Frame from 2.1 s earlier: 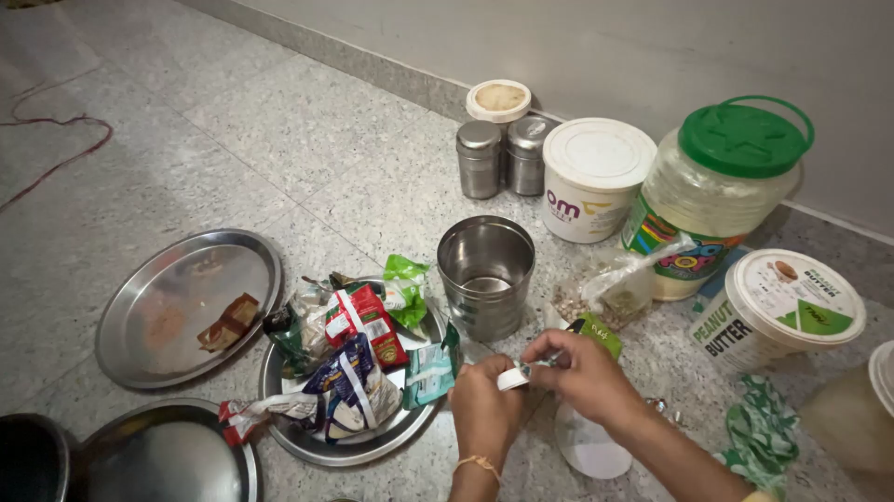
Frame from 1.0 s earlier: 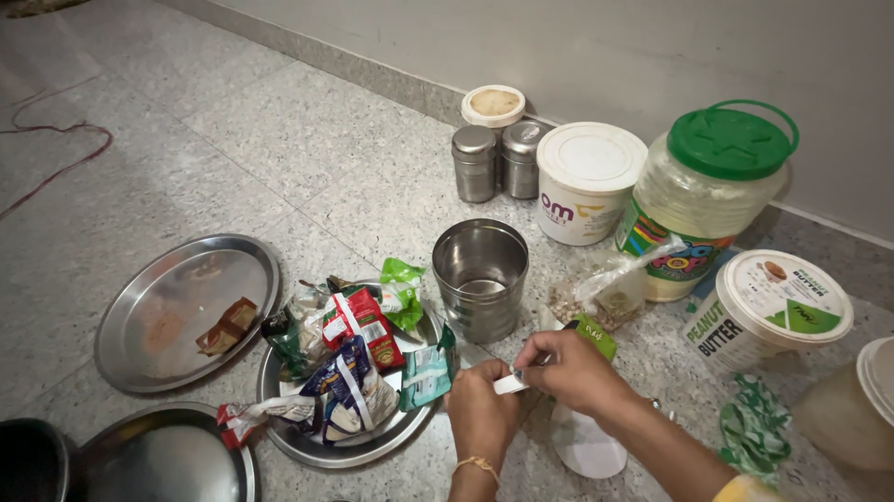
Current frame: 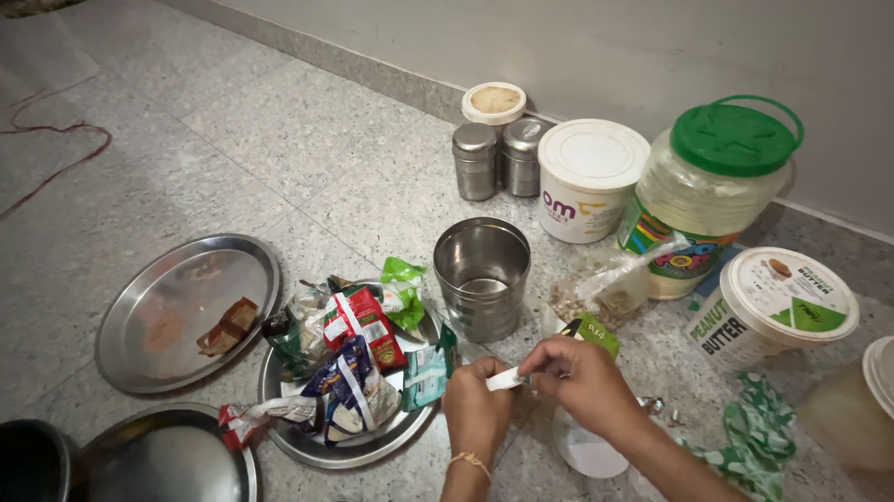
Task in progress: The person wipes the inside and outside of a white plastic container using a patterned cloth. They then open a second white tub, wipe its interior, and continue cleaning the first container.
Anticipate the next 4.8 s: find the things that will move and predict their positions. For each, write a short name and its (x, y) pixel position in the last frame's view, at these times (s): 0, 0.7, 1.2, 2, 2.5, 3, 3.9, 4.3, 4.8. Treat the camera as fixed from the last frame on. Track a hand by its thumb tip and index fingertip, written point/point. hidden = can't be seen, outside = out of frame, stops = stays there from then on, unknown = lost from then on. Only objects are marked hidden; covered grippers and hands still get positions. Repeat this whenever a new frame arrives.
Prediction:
white round plastic lid: (506, 381) (510, 406) (509, 408) (508, 388) (502, 423) (501, 462) (541, 420) (530, 398) (530, 376)
green and white patterned cloth scrap: (522, 376) (564, 378) (531, 411) (550, 366) (550, 368) (547, 365) (539, 356) (527, 398) (504, 424)
left hand: (514, 377)/(509, 377) (480, 388)/(487, 387) (449, 401)/(478, 380) (487, 427)/(489, 405) (447, 408)/(456, 403) (435, 395)/(437, 383) (481, 395)/(509, 361) (472, 376)/(483, 347) (472, 363)/(488, 339)
right hand: (535, 383)/(528, 373) (572, 385)/(556, 368) (541, 417)/(533, 406) (561, 371)/(544, 356) (566, 372)/(548, 357) (501, 443)/(488, 441) (572, 375)/(554, 351) (536, 390)/(527, 366) (530, 438)/(501, 412)

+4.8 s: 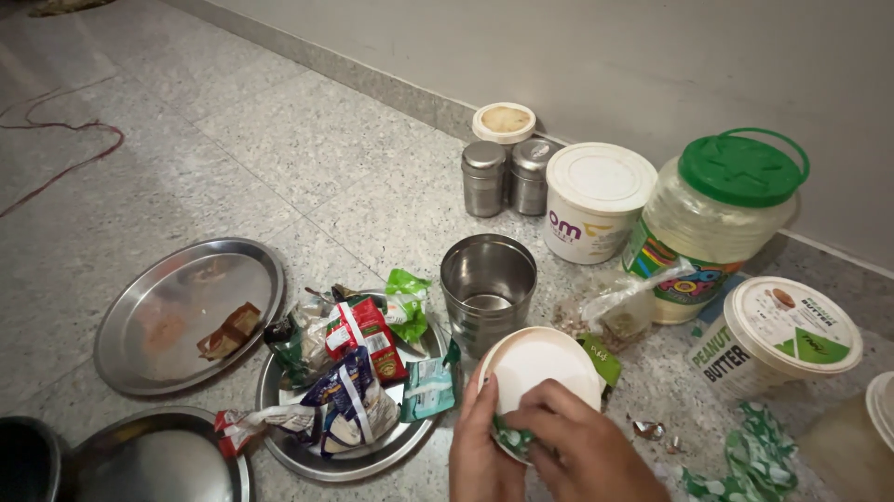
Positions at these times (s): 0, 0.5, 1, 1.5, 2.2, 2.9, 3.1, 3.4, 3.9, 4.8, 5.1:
white round plastic lid: (539, 390) (525, 402) (515, 394) (535, 407) (585, 361) outside outside outside outside outside outside
green and white patterned cloth scrap: (514, 438) (535, 458) (510, 447) (554, 390) (595, 379) hidden hidden hidden hidden hidden hidden
left hand: (483, 376)/(498, 353) (465, 375)/(485, 355) (448, 367)/(476, 358) (458, 375)/(511, 371) (554, 347)/(550, 319) outside outside outside outside outside outside
right hand: (539, 452)/(512, 425) (562, 473)/(553, 462) (538, 478)/(524, 463) (577, 365)/(568, 356) (598, 412)/(618, 402) outside outside outside outside outside outside

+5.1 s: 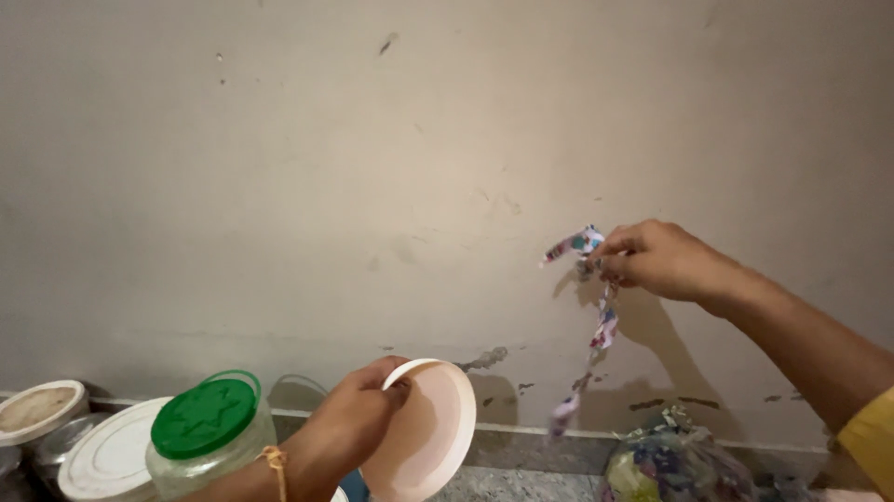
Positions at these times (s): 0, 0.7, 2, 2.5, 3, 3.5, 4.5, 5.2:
white round plastic lid: (418, 430) (419, 404) outside outside outside outside outside outside
purple multicolored patterned cloth strip: (595, 272) (693, 410) outside outside outside outside outside outside
left hand: (408, 382)/(429, 379) (405, 360)/(425, 357) (176, 478)/(222, 454) outside outside outside outside outside
right hand: (602, 264)/(595, 270) (716, 429)/(706, 427) outside outside outside outside outside outside

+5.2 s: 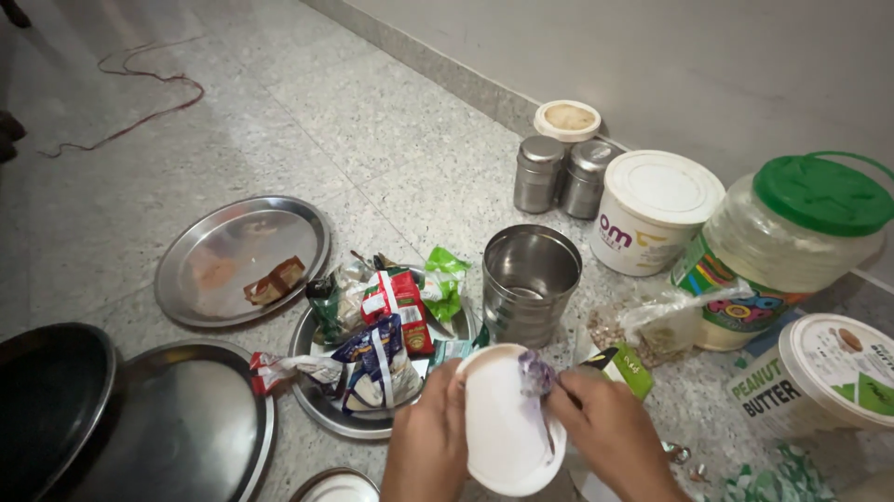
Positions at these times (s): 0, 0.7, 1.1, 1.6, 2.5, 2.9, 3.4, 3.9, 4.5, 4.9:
white round plastic lid: (507, 420) (514, 421) (490, 391) (491, 394) (472, 377) (491, 387) (498, 402) (502, 408) (484, 397) (472, 374)
purple multicolored patterned cloth strip: (536, 379) (510, 373) (497, 348) (500, 365) (474, 350) (511, 361) (477, 372) (497, 365) (484, 337) (509, 332)
left hand: (457, 369)/(465, 350) (485, 363)/(478, 371) (436, 339)/(448, 354) (435, 347)/(446, 349) (418, 335)/(432, 335) (434, 349)/(447, 337) (450, 362)/(455, 343) (463, 338)/(460, 357) (464, 310)/(457, 331) (440, 311)/(438, 321)
right hand: (547, 388)/(559, 395) (508, 366)/(519, 349) (526, 356)/(515, 319) (513, 364)/(519, 351) (470, 401)/(470, 375) (518, 358)/(515, 337) (482, 345)/(488, 318) (513, 351)/(504, 335) (483, 338)/(487, 311) (510, 329)/(511, 330)

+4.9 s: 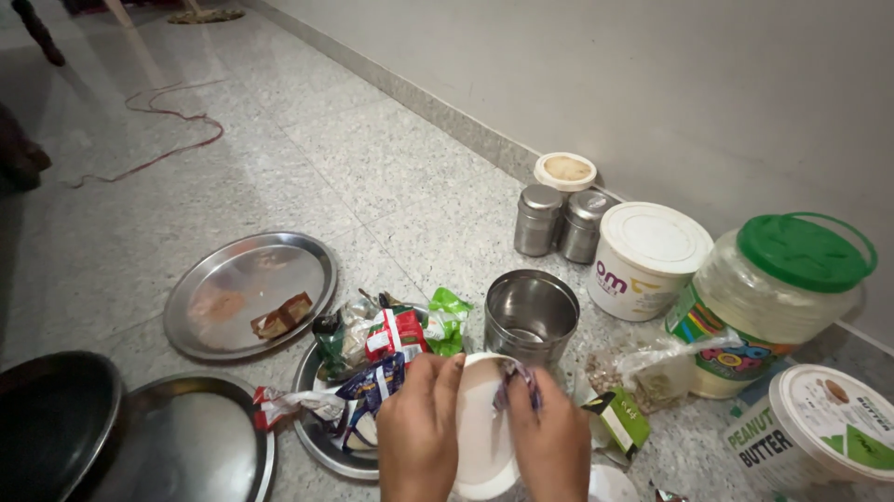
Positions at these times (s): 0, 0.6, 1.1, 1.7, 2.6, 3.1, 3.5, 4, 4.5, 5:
white round plastic lid: (483, 425) (487, 451) (460, 424) (459, 410) (501, 426) (515, 412) (506, 403) (512, 401) (534, 402) (537, 387)
purple multicolored patterned cloth strip: (517, 382) (474, 392) (497, 409) (567, 409) (591, 423) (553, 382) (528, 422) (584, 417) (572, 398) (527, 436)
left hand: (455, 362)/(450, 371) (457, 344)/(451, 397) (403, 353)/(419, 402) (404, 362)/(431, 396) (482, 405)/(479, 390) (500, 393)/(506, 379) (489, 385)/(491, 366) (490, 382)/(493, 366) (517, 388)/(524, 374) (513, 374)/(520, 357)
right hand: (518, 379)/(518, 381) (466, 397)/(478, 371) (507, 404)/(520, 417) (583, 404)/(581, 392) (603, 404)/(604, 393) (566, 426)/(548, 390) (542, 451)/(530, 439) (588, 399)/(571, 400) (581, 406)/(576, 388) (541, 436)/(532, 420)

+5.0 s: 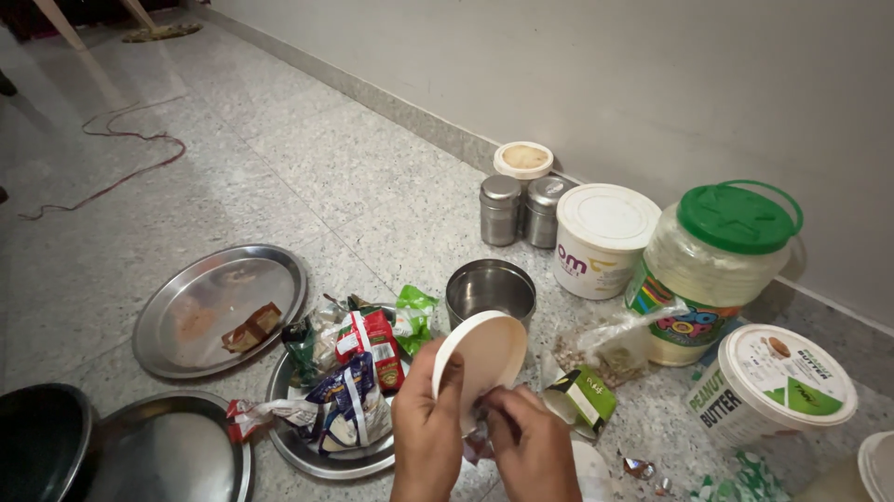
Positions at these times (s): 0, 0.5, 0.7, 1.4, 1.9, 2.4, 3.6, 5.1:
white round plastic lid: (479, 370) (487, 353) (478, 357) (465, 349) (489, 367) (487, 369) (452, 398) (442, 360)
purple multicolored patterned cloth strip: (482, 418) (488, 394) (480, 387) (506, 431) (520, 376) (471, 421) (524, 409) (448, 333)
left hand: (455, 359)/(463, 342) (462, 351)/(469, 337) (454, 348)/(461, 334) (442, 344)/(445, 331) (455, 366)/(465, 342) (448, 366)/(460, 347) (383, 389)/(416, 373) (419, 319)/(438, 324)
right hand: (494, 417)/(486, 402) (476, 423)/(472, 406) (489, 428)/(476, 409) (521, 423)/(514, 392) (525, 399)/(521, 384) (481, 445)/(465, 430) (523, 397)/(523, 373) (457, 343)/(455, 315)

